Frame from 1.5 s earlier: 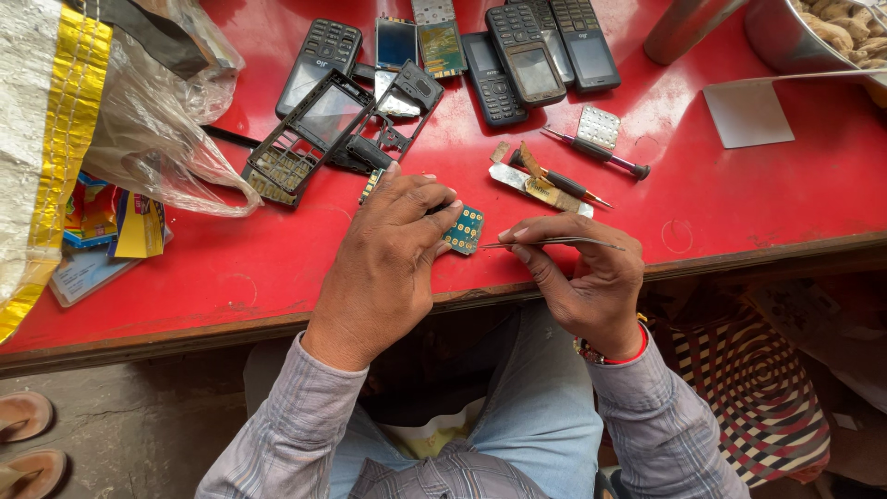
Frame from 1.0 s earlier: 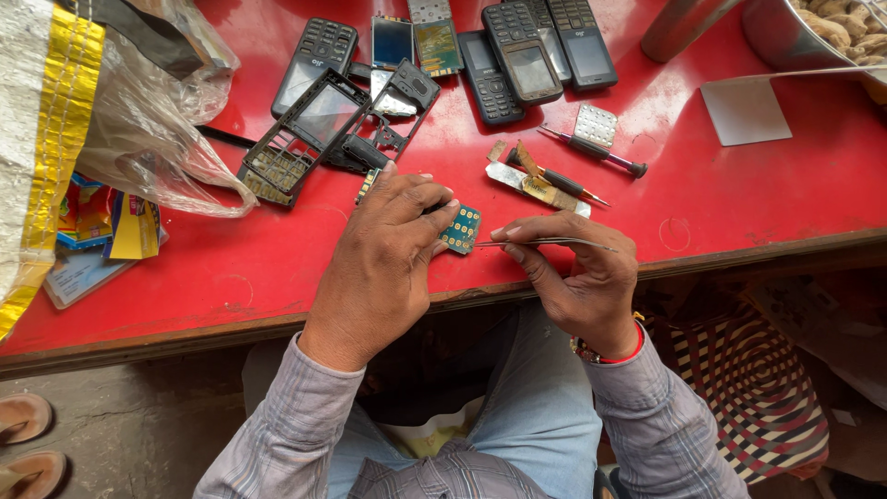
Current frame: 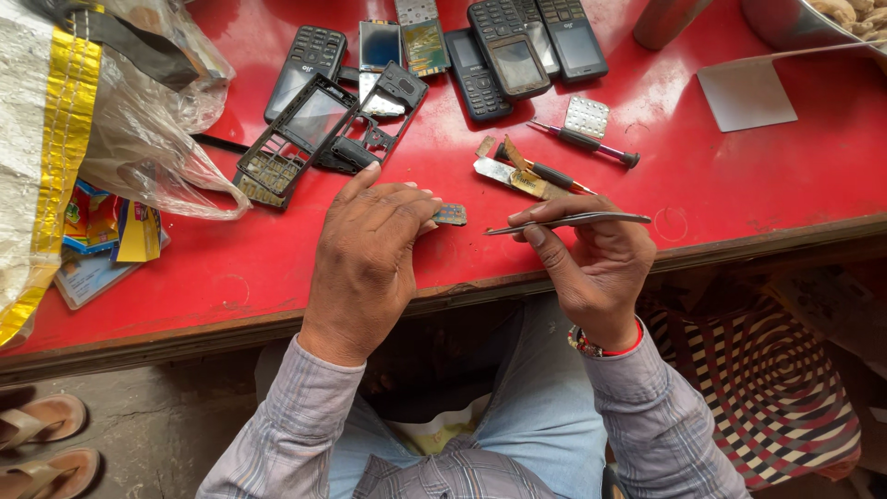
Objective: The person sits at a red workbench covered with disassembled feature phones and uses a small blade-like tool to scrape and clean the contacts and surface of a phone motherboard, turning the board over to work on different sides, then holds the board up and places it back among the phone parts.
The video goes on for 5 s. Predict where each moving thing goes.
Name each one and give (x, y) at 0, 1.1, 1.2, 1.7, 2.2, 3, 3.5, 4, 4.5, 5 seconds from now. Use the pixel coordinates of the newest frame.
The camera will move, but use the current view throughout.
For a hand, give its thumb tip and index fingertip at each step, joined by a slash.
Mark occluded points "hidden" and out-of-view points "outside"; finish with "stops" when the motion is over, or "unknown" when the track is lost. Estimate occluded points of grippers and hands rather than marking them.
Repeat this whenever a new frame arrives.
phone motherboard: (413, 209) (403, 214) (403, 215) (401, 215) (400, 214) (401, 214) (401, 214) (400, 215) (406, 218) (427, 225)
metal tweezers: (571, 219) (542, 221) (539, 221) (536, 223) (538, 221) (535, 221) (537, 219) (536, 221) (582, 199) (593, 196)
left hand: (414, 224)/(434, 200) (431, 245)/(440, 219) (430, 244)/(439, 218) (429, 245)/(438, 219) (425, 243)/(436, 221) (429, 243)/(438, 222) (426, 243)/(438, 221) (429, 243)/(438, 221) (434, 235)/(435, 216) (445, 203)/(442, 201)
right hand: (531, 227)/(537, 209) (506, 235)/(514, 216) (503, 235)/(511, 216) (501, 232)/(506, 216) (503, 231)/(508, 216) (500, 232)/(504, 214) (502, 228)/(509, 212) (500, 233)/(509, 214) (548, 205)/(557, 192) (561, 202)/(574, 188)

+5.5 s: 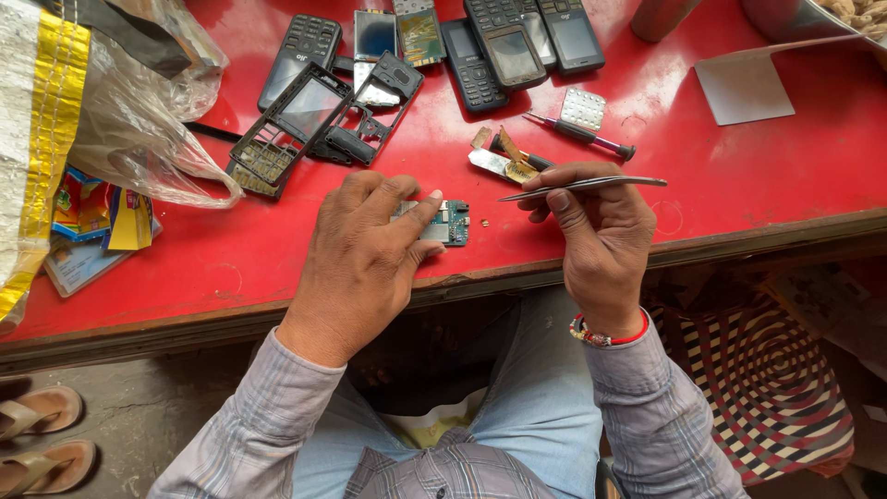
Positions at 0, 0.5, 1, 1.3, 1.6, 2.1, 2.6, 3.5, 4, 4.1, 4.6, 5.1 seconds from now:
phone motherboard: (413, 222) (409, 219) (404, 214) (401, 214) (401, 214) (399, 217) (396, 217) (392, 224) (385, 218) (385, 217) (386, 216) (400, 227)
metal tweezers: (583, 184) (560, 180) (535, 177) (524, 183) (518, 190) (515, 198) (508, 203) (506, 224) (490, 221) (487, 224) (492, 226) (544, 187)
left hand: (435, 249)/(437, 195) (429, 253)/(431, 205) (426, 246)/(425, 201) (426, 247)/(425, 200) (429, 248)/(425, 202) (429, 249)/(423, 203) (427, 250)/(420, 203) (420, 257)/(420, 234) (413, 263)/(412, 254) (412, 263)/(408, 254) (407, 254)/(400, 249) (411, 249)/(408, 229)
right hand: (556, 189)/(551, 178) (522, 199)/(525, 184) (505, 202)/(505, 183) (496, 211)/(494, 190) (485, 215)/(484, 192) (482, 221)/(482, 191) (475, 218)/(474, 195) (472, 237)/(464, 210) (449, 245)/(443, 206) (442, 252)/(439, 208) (442, 259)/(438, 229) (505, 214)/(498, 196)

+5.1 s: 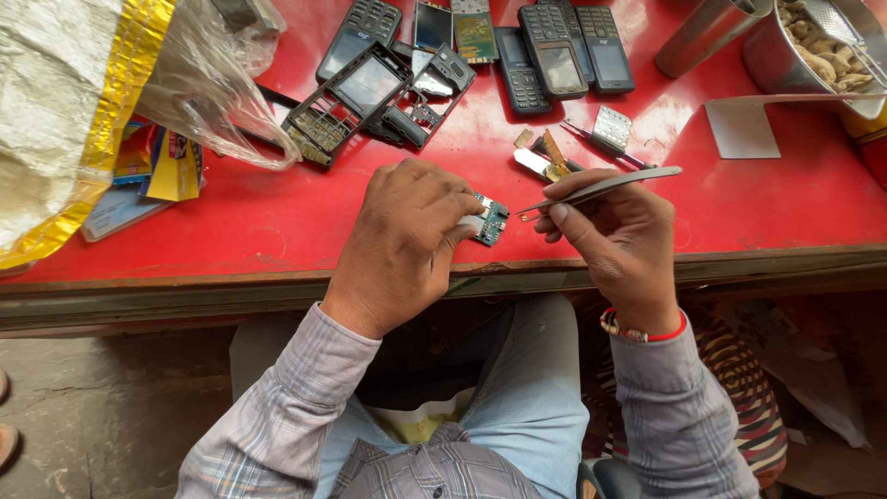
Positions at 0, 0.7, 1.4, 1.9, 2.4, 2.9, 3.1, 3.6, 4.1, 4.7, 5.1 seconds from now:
phone motherboard: (464, 207) (457, 189) (456, 190) (455, 189) (454, 189) (454, 189) (451, 188) (452, 188) (453, 189) (452, 189) (464, 198)
metal tweezers: (599, 186) (577, 185) (564, 181) (548, 183) (542, 188) (522, 194) (518, 193) (519, 198) (526, 188) (528, 185) (620, 172)
left hand: (471, 230)/(474, 209) (456, 225)/(481, 205) (453, 226)/(476, 206) (453, 225)/(475, 205) (454, 223)/(476, 203) (454, 222)/(476, 197) (453, 222)/(474, 203) (453, 220)/(471, 208) (454, 222)/(474, 204) (454, 224)/(474, 207) (459, 220)/(480, 185)
right hand: (557, 207)/(552, 190) (539, 210)/(535, 205) (546, 223)/(519, 207) (531, 222)/(505, 212) (524, 218)/(505, 213) (520, 219)/(495, 215) (519, 217)/(492, 212) (527, 220)/(493, 216) (516, 213)/(498, 209) (522, 215)/(508, 210) (564, 171)/(570, 170)

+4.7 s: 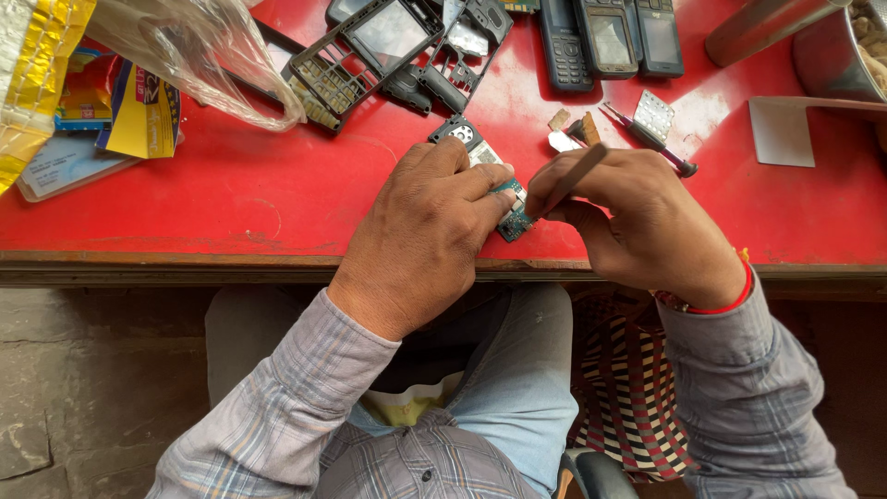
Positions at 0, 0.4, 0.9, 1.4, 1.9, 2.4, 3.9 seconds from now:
phone motherboard: (482, 175) (496, 186) (474, 201) (500, 231) (497, 248) (496, 249) (488, 252)
metal tweezers: (571, 179) (677, 174) (684, 179) (666, 189) (637, 217) (594, 241) (575, 249)
left hand: (481, 216)/(506, 197) (487, 211)/(518, 173) (505, 232)/(482, 173) (517, 212)/(490, 143) (513, 229)/(498, 147) (511, 232)/(504, 156) (502, 228)/(504, 160)
right hand: (557, 212)/(546, 206) (609, 165)/(619, 165) (623, 172)/(633, 167) (615, 181)/(633, 175) (583, 203)/(610, 200) (546, 220)/(574, 211) (530, 226)/(556, 218)

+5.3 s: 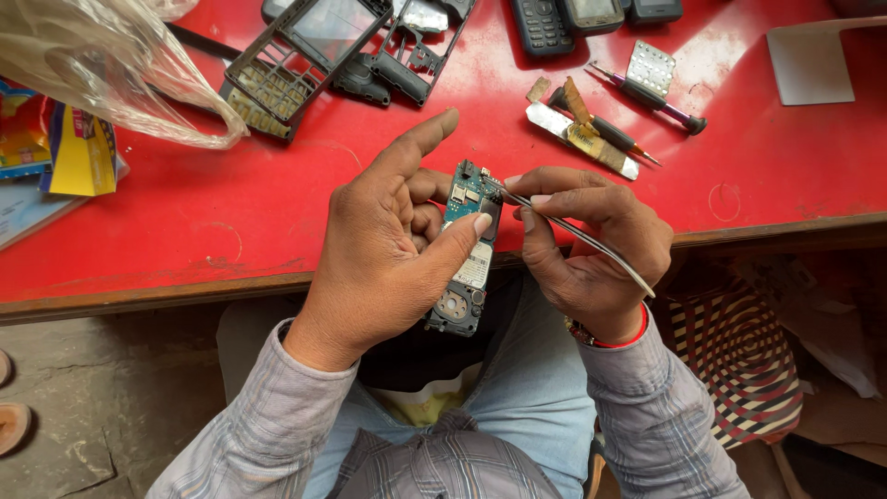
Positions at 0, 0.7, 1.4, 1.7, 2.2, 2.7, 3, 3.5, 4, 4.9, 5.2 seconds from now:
phone motherboard: (464, 249) (465, 247) (461, 246) (463, 245) (467, 249) (455, 199) (452, 194) (452, 185) stops
metal tweezers: (583, 237) (583, 233) (577, 241) (591, 233) (595, 220) (620, 180) (618, 176) (644, 166) (627, 171) (622, 175) (622, 179)
left hand: (478, 224)/(451, 116) (481, 222)/(465, 149) (483, 223)/(466, 165) (485, 224)/(468, 166) (490, 229)/(474, 170) (468, 190)/(472, 158) (480, 224)/(467, 150) (463, 211)/(477, 159) stops
right hand: (521, 204)/(548, 196) (528, 205)/(550, 194) (520, 218)/(542, 207) (527, 208)/(547, 195) (541, 196)/(560, 183) (572, 171)/(591, 153) (570, 170)/(589, 153) (599, 169)/(610, 153) (577, 177)/(592, 161) (570, 179)/(581, 162) (567, 182)/(585, 163)

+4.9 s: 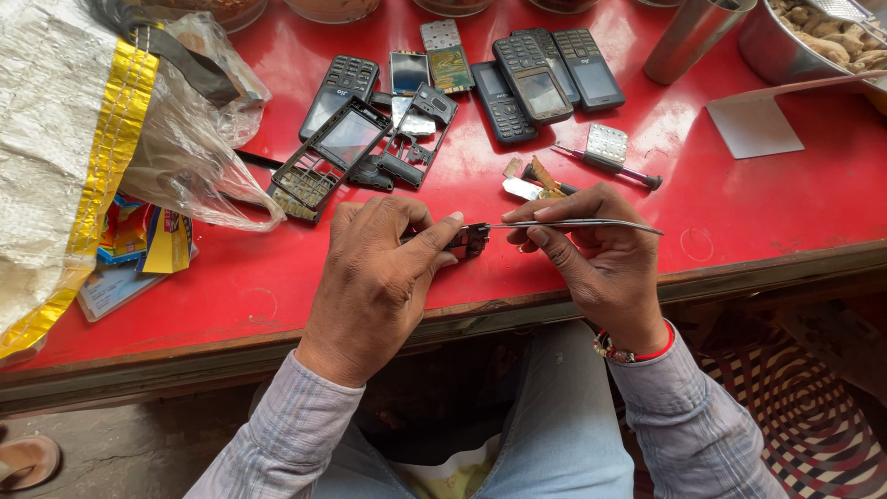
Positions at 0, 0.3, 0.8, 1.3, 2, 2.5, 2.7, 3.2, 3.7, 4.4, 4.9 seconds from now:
metal tweezers: (578, 223) (577, 226) (577, 227) (575, 233) (585, 247) (577, 246) (579, 245) (581, 238) (595, 213) (630, 167) (607, 178)
left hand: (449, 261)/(461, 222) (449, 263)/(458, 222) (452, 263)/(461, 222) (451, 264)/(463, 223) (453, 264)/(464, 224) (453, 264)/(465, 224) (450, 264)/(462, 222) (452, 266)/(463, 222) (444, 266)/(449, 192) (429, 248)/(430, 219) (433, 242)/(427, 212)
right hand: (537, 231)/(543, 217) (535, 233)/(545, 216) (535, 235)/(542, 218) (530, 241)/(539, 223) (535, 242)/(552, 229) (529, 245)/(546, 228) (530, 242)/(546, 228) (531, 238)/(550, 220) (552, 216)/(573, 202) (634, 203)/(643, 180) (601, 210)/(607, 193)

